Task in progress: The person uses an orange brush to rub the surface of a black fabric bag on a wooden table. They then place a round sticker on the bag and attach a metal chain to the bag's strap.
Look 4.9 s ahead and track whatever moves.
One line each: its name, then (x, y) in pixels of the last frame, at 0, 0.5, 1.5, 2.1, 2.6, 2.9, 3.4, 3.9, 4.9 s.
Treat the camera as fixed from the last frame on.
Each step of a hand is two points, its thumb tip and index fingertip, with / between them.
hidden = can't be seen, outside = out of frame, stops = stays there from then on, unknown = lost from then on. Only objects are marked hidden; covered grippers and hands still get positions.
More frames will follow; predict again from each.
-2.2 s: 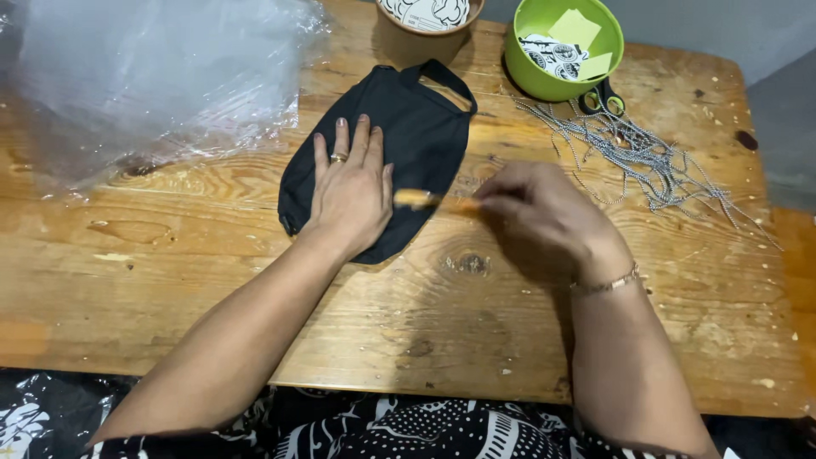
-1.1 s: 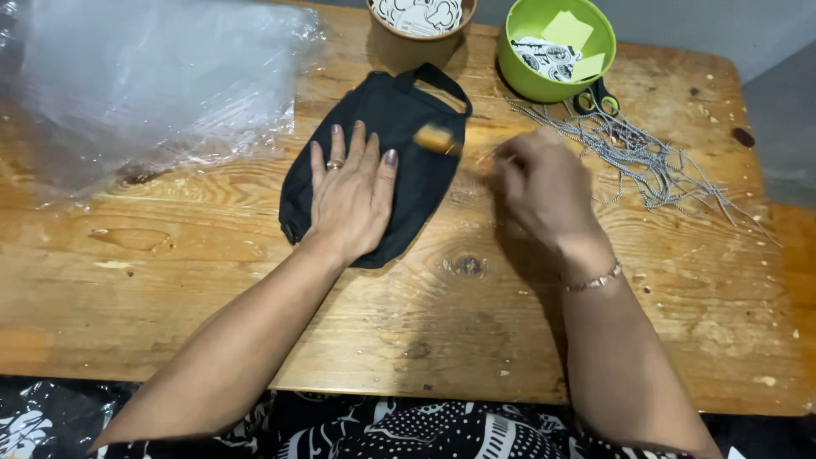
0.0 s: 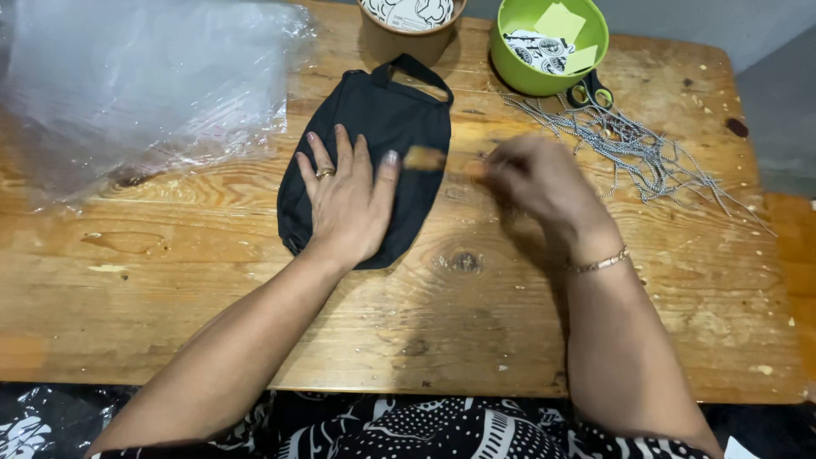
black fabric bag with strap: (369, 164) (379, 164) (387, 155) stops
orange toothbrush: (462, 164) (490, 134) (428, 226) (456, 166) (464, 154) (420, 210) (436, 199) (416, 220) (444, 189)
left hand: (392, 157)/(360, 141) (434, 229)/(404, 217) (397, 174)/(396, 187) (390, 170)/(395, 183) (391, 168)/(394, 182) (395, 171)/(396, 184) (395, 174)/(395, 185) (395, 171)/(397, 185) (397, 178)/(396, 187)
right hand: (487, 174)/(483, 169) (518, 153)/(511, 146) (460, 221)/(453, 211) (493, 170)/(487, 160) (499, 162)/(495, 152) (458, 205)/(445, 200) (473, 199)/(463, 190) (456, 213)/(448, 207) (488, 194)/(479, 183)

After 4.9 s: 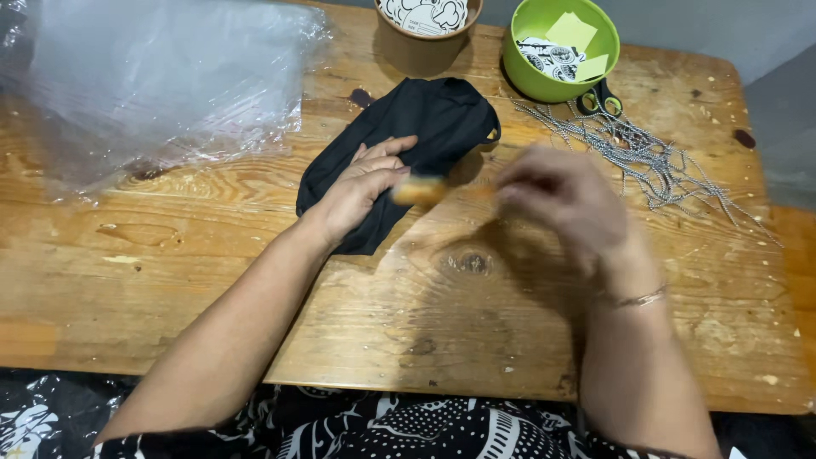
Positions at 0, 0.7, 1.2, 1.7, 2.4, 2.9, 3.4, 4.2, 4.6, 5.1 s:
black fabric bag with strap: (396, 158) (397, 157) (397, 157) (398, 171) (401, 175) (399, 172) (397, 170) (426, 206) (428, 210) (421, 194)
orange toothbrush: (456, 191) (395, 240) (426, 216) (518, 126) (542, 135) (508, 145) (476, 147) (443, 198) (443, 230) (446, 211)
left hand: (408, 179)/(407, 188) (407, 173)/(405, 188) (407, 173)/(405, 188) (416, 184)/(414, 190) (447, 259)/(389, 138) (451, 254)/(375, 132) (454, 248)/(370, 133) (415, 282)/(365, 150) (397, 285)/(376, 169) (375, 247)/(372, 154)
right hand: (500, 197)/(491, 186) (431, 235)/(431, 227) (465, 212)/(455, 203) (560, 150)/(556, 145) (565, 144)/(566, 148) (534, 153)/(536, 156) (503, 153)/(504, 158) (483, 203)/(460, 191) (474, 227)/(461, 223) (479, 214)/(466, 205)

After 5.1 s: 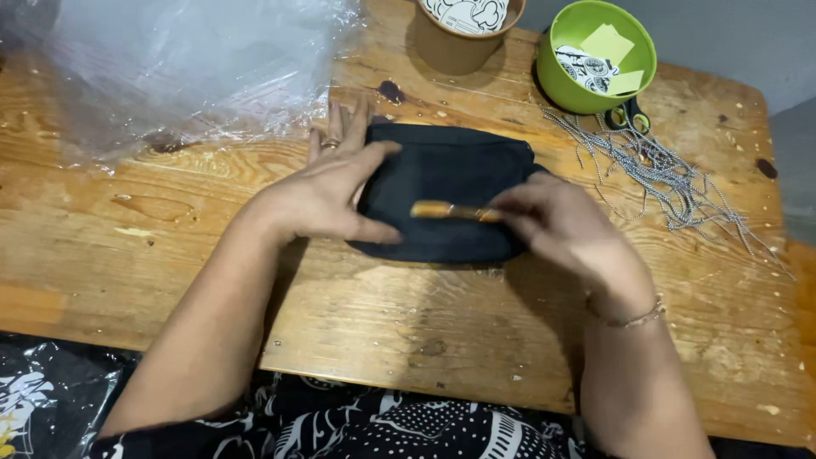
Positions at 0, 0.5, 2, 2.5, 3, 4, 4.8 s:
black fabric bag with strap: (446, 194) (457, 200) (464, 202) (466, 202) (467, 203) (461, 196) (455, 195)
orange toothbrush: (469, 213) (495, 181) (464, 207) (453, 215) (452, 209) (507, 152) (445, 160)
left hand: (396, 243)/(400, 148) (416, 249)/(399, 117) (428, 251)/(402, 122) (427, 251)/(401, 123) (430, 249)/(400, 123) (467, 205)/(417, 107) (460, 223)/(404, 142)
right hand: (503, 219)/(490, 209) (544, 195)/(517, 183) (514, 217)/(483, 203) (494, 224)/(472, 211) (486, 216)/(472, 204) (538, 173)/(532, 163) (483, 205)/(459, 171)

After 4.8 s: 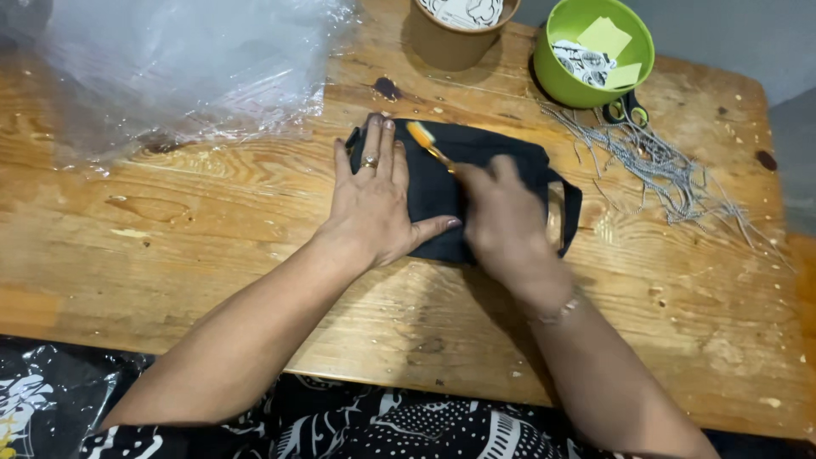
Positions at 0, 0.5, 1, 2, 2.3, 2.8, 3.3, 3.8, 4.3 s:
orange toothbrush: (441, 157) (482, 144) (491, 142) (527, 167) (421, 186) (528, 156) (591, 148) (536, 135) (590, 159)
left hand: (457, 220)/(400, 139) (452, 213)/(387, 137) (454, 212)/(389, 138) (452, 226)/(383, 102) (448, 223)/(384, 103) (451, 225)/(385, 106) (431, 176)/(373, 111) (381, 152)/(371, 138) (376, 245)/(385, 198)
right hand: (480, 201)/(456, 167) (520, 197)/(490, 161) (522, 187)/(495, 159) (567, 191)/(546, 181) (448, 212)/(424, 182) (557, 194)/(538, 168) (605, 173)/(609, 157) (523, 176)/(544, 142) (599, 200)/(576, 189)

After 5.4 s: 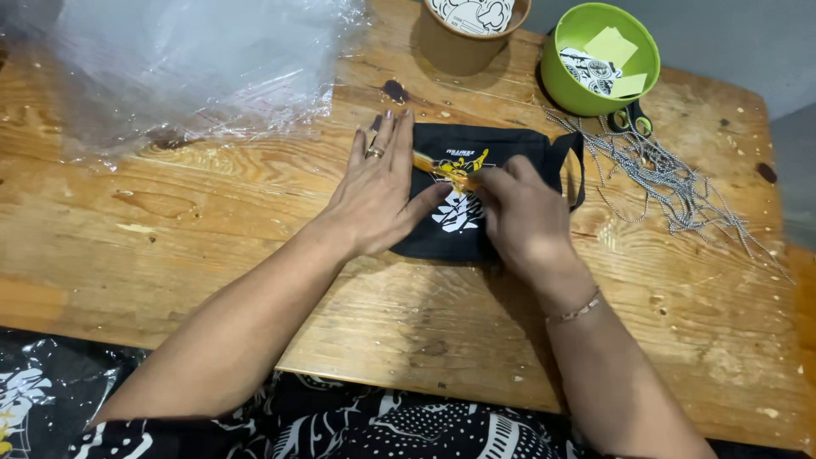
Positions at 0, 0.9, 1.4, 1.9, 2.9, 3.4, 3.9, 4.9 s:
orange toothbrush: (455, 179) (476, 148) (501, 154) (480, 143) (495, 138) (489, 143) (438, 163) (447, 155)
left hand: (453, 186)/(409, 113) (457, 190)/(417, 136) (455, 191)/(408, 140) (445, 199)/(394, 108) (400, 150)/(388, 138) (392, 145)/(384, 138) (386, 143)/(384, 147) (373, 168)/(366, 169)
right hand: (481, 189)/(473, 180) (506, 183)/(493, 169) (532, 194)/(521, 176) (516, 186)/(498, 160) (508, 173)/(511, 156) (502, 176)/(509, 152) (446, 189)/(462, 174) (450, 186)/(466, 171)

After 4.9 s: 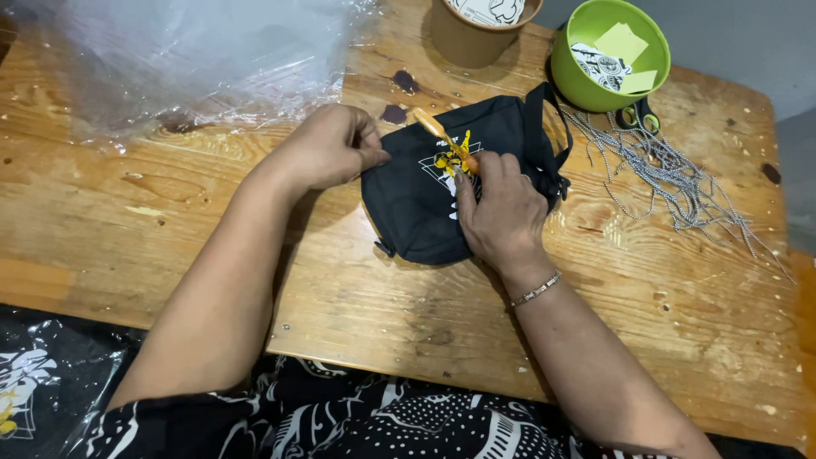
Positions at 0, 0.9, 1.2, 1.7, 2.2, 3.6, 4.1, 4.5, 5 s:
black fabric bag with strap: (454, 180) (460, 169) (460, 166) (465, 164) (455, 153) stops
orange toothbrush: (455, 147) (598, 112) (507, 144) (566, 149) (565, 152) (487, 222) (562, 190) (535, 201) (567, 169)
left hand: (381, 159)/(374, 159) (385, 143)/(379, 128) (438, 170)/(426, 121) (443, 178)/(431, 128) (434, 163)/(415, 123) (426, 146)/(419, 120) (427, 151)/(420, 120) stops
right hand: (458, 178)/(474, 163) (624, 146)/(621, 135) (549, 172)/(518, 156) (611, 168)/(601, 171) (589, 175)/(593, 171) (524, 230)/(529, 229) (588, 210)/(591, 210) (557, 212)/(568, 216) (596, 183)/(595, 187)

